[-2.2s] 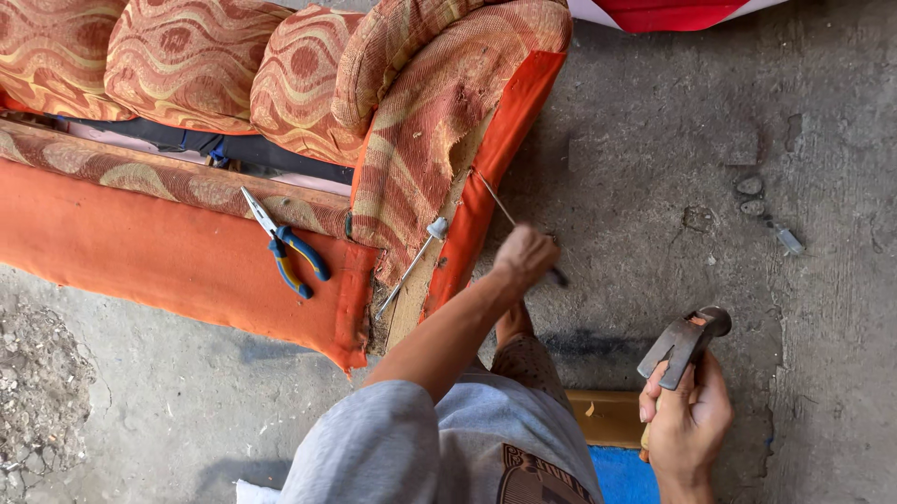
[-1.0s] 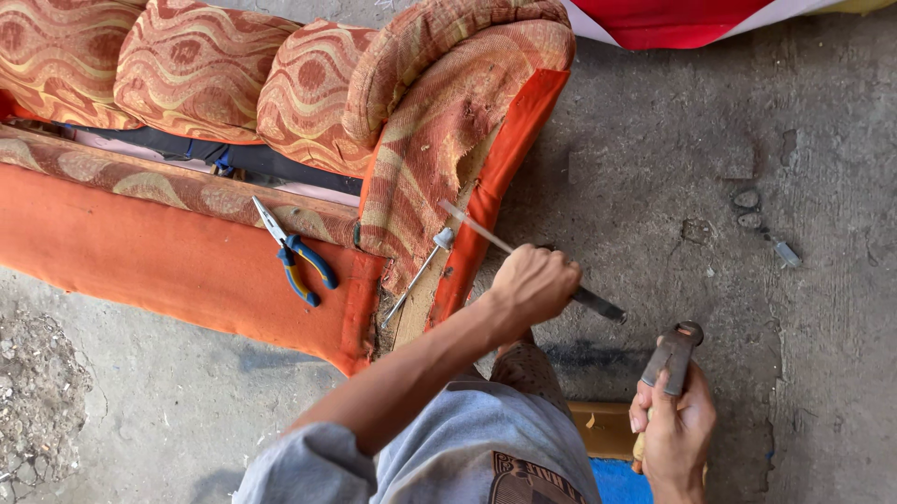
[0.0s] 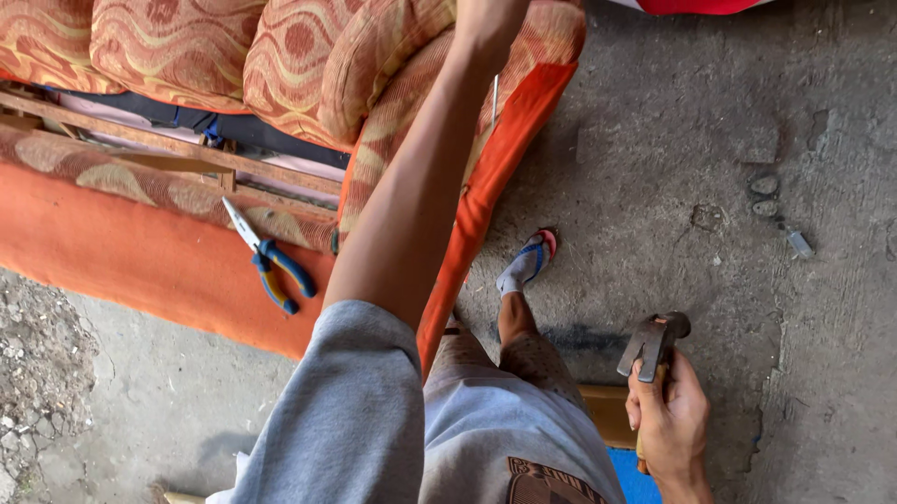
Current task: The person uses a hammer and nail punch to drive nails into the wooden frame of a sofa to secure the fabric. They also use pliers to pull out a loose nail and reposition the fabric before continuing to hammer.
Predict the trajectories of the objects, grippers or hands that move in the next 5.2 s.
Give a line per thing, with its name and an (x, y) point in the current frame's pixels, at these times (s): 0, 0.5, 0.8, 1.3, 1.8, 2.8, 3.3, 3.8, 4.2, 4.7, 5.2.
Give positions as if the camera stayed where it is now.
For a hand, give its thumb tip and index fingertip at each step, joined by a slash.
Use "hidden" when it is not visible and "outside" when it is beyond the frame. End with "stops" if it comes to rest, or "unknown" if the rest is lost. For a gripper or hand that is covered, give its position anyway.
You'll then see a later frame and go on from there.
claw hammer with wooden handle: (653, 371) (658, 297) (645, 252) (761, 232) (730, 255) (464, 334) (414, 472) (398, 357) (379, 275) (368, 282) (358, 286)
long metal punch with gray handle: (496, 70) (523, 50) (533, 106) (585, 135) (572, 292) (424, 341) (383, 494) (390, 389) (372, 296) (362, 309) (350, 313)
blue and yellow needle-nose pliers: (266, 255) (266, 255) (266, 255) (266, 255) (266, 255) (266, 255) (266, 255) (296, 252) (524, 217) (542, 228) (507, 222)
orange patterned sofa: (252, 157) (233, 153) (195, 150) (236, 200) stops
orange fabric panel with pink backing: (484, 189) (477, 207) (472, 219) (462, 243) (432, 253) stops
left hand: outside (539, 64)/(523, 69) (556, 104)/(536, 109) (625, 124)/(588, 133) (609, 316)/(619, 296) (483, 329)/(453, 279) (425, 435)/(370, 440) (417, 369)/(368, 334) (399, 288)/(380, 239) (391, 291)/(358, 255) (373, 300)/(324, 269)
right hand: (637, 364)/(636, 361) (642, 299)/(638, 293) (632, 254)/(639, 228) (752, 212)/(738, 204) (717, 237)/(700, 222) (490, 349)/(464, 316) (318, 270)/(312, 245) (321, 257)/(275, 216) (571, 227)/(532, 192) (577, 232)/(553, 193) (529, 231)/(509, 201)

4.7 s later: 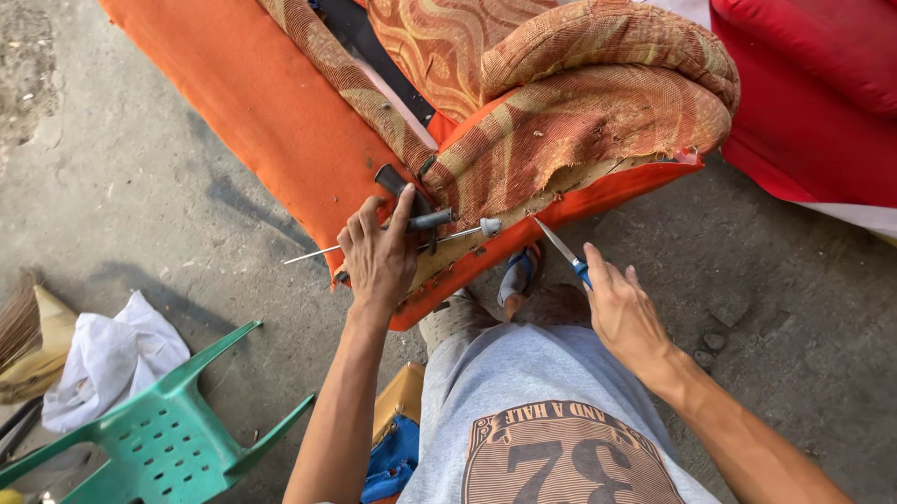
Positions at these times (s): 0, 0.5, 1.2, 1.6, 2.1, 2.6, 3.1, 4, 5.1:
claw hammer with wooden handle: (398, 217) (385, 214) (382, 215) (389, 212) (395, 210) (401, 208) (406, 201) (405, 197) (412, 196)
long metal punch with gray handle: (378, 235) (363, 233) (362, 230) (367, 227) (374, 228) (380, 226) (384, 217) (383, 212) (390, 211)
blue and yellow needle-nose pliers: (577, 265) (552, 242) (550, 253) (561, 273) (570, 279) (569, 268) (529, 281) (525, 281) (507, 291)
left hand: (409, 237)/(408, 189) (386, 235)/(369, 182) (392, 231)/(351, 176) (400, 230)/(357, 176) (409, 229)/(365, 177) (412, 232)/(369, 177) (415, 223)/(374, 170) (416, 218)/(374, 165) (423, 215)/(380, 163)
right hand: (590, 285)/(593, 243) (554, 261)/(552, 228) (542, 265)/(531, 267) (560, 299)/(550, 291) (578, 305)/(553, 294) (573, 292)/(558, 289) (541, 291)/(518, 303) (530, 274)/(507, 290) (518, 300)/(496, 313)

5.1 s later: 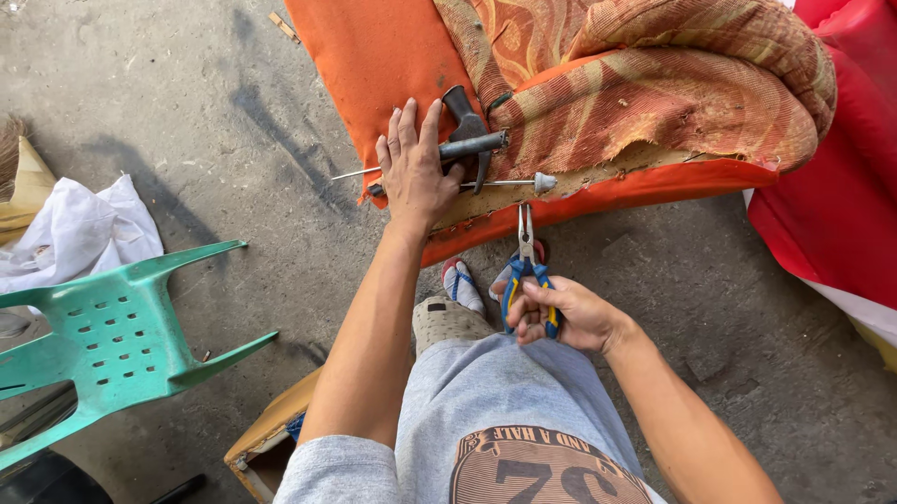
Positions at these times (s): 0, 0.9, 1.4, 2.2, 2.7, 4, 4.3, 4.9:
blue and yellow needle-nose pliers: (527, 265) (527, 256) (530, 254) (507, 278) (505, 275) (496, 298) (490, 288) (486, 279)
left hand: (458, 171)/(434, 101) (456, 171)/(430, 100) (461, 162)/(435, 87) (469, 160)/(443, 82) stops
right hand: (530, 281)/(501, 290) (535, 257)/(500, 278) (511, 246)/(527, 247) (502, 284)/(477, 303) (497, 282)/(474, 302) (477, 306)/(471, 306) (482, 288)/(457, 309) (457, 270)/(456, 293)

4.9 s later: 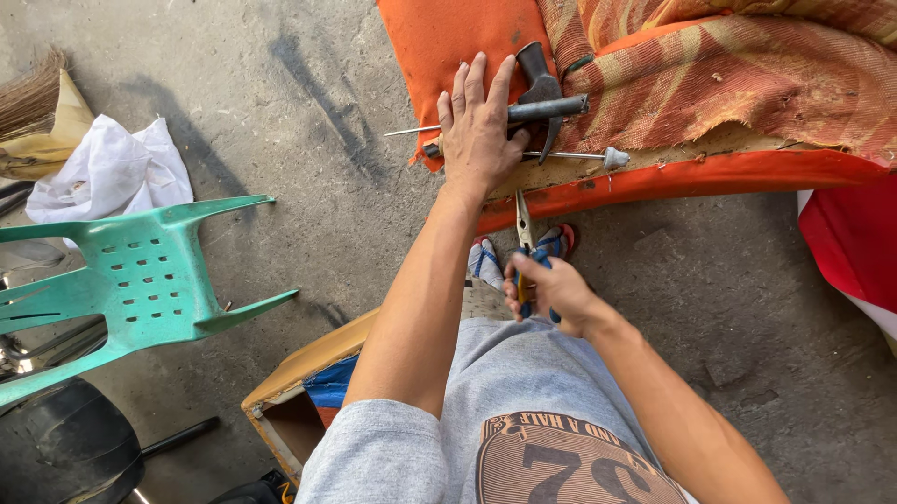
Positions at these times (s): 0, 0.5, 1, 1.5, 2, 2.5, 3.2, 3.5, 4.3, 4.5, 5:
claw hammer with wooden handle: (523, 111) (523, 111) (532, 113) (527, 114) (522, 116) (518, 115) (499, 107) (486, 107) (475, 122) (476, 126) (489, 131)
long metal punch with gray handle: (495, 116) (494, 116) (505, 110) (500, 111) (494, 112) (488, 112) (473, 109) (461, 110) (443, 138) (445, 142) (455, 138)
blue and yellow needle-nose pliers: (528, 256) (531, 265) (540, 288) (514, 263) (510, 252) (538, 278) (717, 436) (725, 432) (791, 126) (701, 104) (722, 104)
orange patterned sofa: (586, 63) (586, 63) (586, 63) (586, 63) (586, 63) (586, 63) (586, 63) (586, 63) (586, 63) (586, 63) outside
orange fabric panel with pink backing: (666, 179) (668, 183) (668, 182) (668, 182) (668, 182) (660, 188) (683, 249) (826, 171) stops
left hand: (527, 135)/(511, 45) (527, 135)/(511, 44) (525, 138)/(519, 44) (518, 141)/(516, 43) (516, 135)/(513, 39) (513, 136)/(506, 40) (500, 131)/(492, 43) (488, 132)/(481, 48) (473, 135)/(470, 81) (463, 140)/(466, 96) (480, 146)/(483, 114)
right hand: (500, 244)/(495, 268) (505, 259)/(518, 259) (526, 303)/(514, 308) (500, 264)/(481, 280) (476, 249)/(484, 280) (510, 262)/(523, 241) (695, 422)/(703, 430) (693, 407)/(686, 412) (725, 162)/(748, 135) (657, 152)/(698, 97) (647, 161)/(684, 122)

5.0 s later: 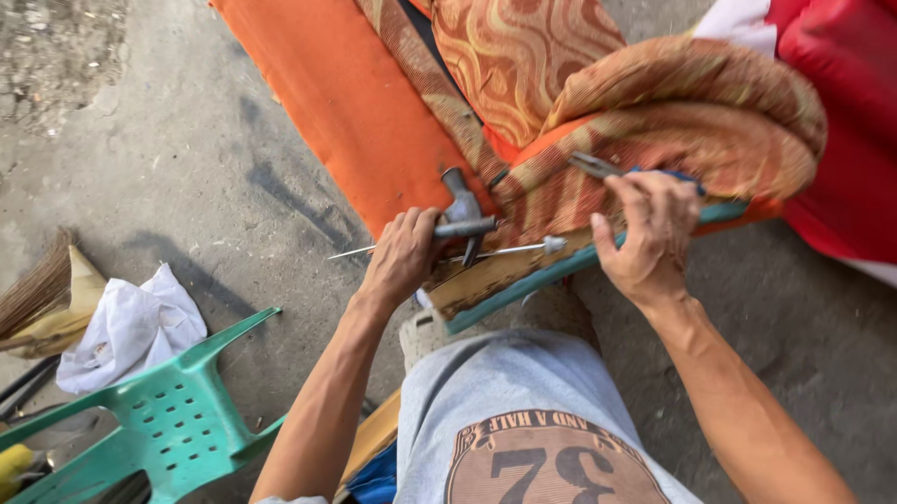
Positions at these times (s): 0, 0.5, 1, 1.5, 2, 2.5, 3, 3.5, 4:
claw hammer with wooden handle: (448, 224) (385, 232) (292, 300) (307, 383) (306, 324) (288, 259) (258, 233) (281, 241) (319, 212)
long metal punch with gray handle: (421, 238) (365, 239) (286, 313) (300, 400) (294, 337) (272, 262) (245, 230) (265, 239) (298, 208)
thin screwdriver with pale knob: (516, 249) (529, 263) (544, 272) (561, 284) (535, 274) (544, 271) (553, 268) (476, 302) (502, 258)
orange patterned sofa: (469, 105) (397, 25) stops
left hand: (444, 238)/(439, 212) (378, 241)/(375, 227) (309, 294)/(304, 303) (321, 372)/(318, 388) (318, 327)/(310, 342) (296, 264)/(280, 273) (267, 240)/(249, 244) (289, 245)/(268, 249) (320, 223)/(305, 213)
right hand: (594, 217)/(612, 180) (577, 292)/(583, 277) (573, 285)/(579, 280) (560, 276)/(559, 261) (547, 287)/(558, 266) (499, 164)/(532, 159) (581, 279)/(592, 292) (484, 330)/(484, 323) (485, 283)/(514, 257)

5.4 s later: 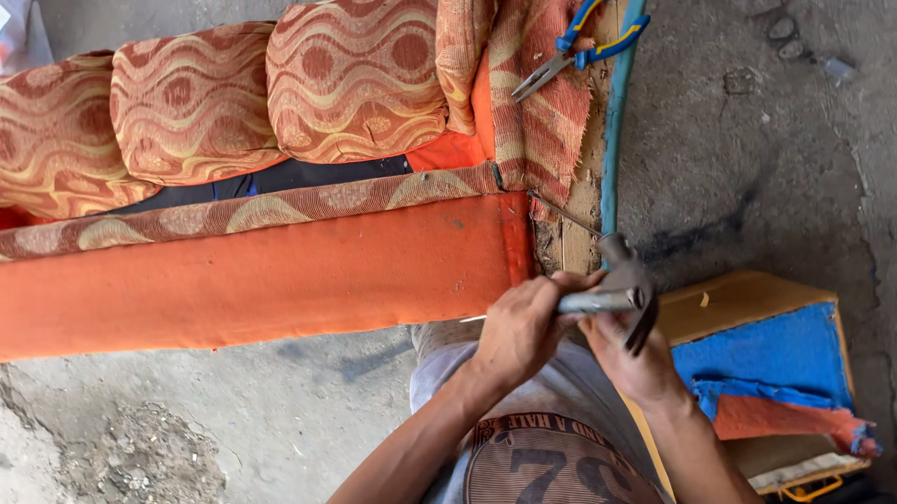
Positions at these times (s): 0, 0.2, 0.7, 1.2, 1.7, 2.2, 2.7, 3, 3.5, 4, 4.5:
claw hammer with wooden handle: (617, 288) (684, 281) (622, 239) (673, 296) (754, 429) (683, 423) (664, 323) (691, 315) (663, 416) (647, 462) (676, 443)
long metal punch with gray handle: (558, 307) (500, 277) (511, 278) (484, 106) (466, 59) (448, 75) (480, 260) (570, 305) (575, 385) (577, 364) (560, 340)
thin screwdriver with pale knob: (572, 218) (572, 218) (572, 218) (678, 268) (772, 424) (753, 373) stops
left hand: (582, 315)/(569, 286) (525, 279)/(517, 269) (539, 268)/(529, 262) (528, 72)/(528, 29) (481, 62)/(466, 19) (455, 86)/(450, 49) (529, 267)/(510, 255) (612, 352)/(598, 323) (605, 449)/(594, 415) (606, 433)/(597, 396) (587, 395)/(571, 361)
right hand: (609, 313)/(599, 285) (644, 265)/(652, 265) (600, 240)/(609, 230) (664, 268)/(655, 276) (774, 392)/(756, 403) (695, 384)/(682, 393) (660, 292)/(656, 302) (682, 290)/(677, 292) (668, 394)/(656, 392) (657, 440)/(644, 435) (681, 420)/(670, 415)

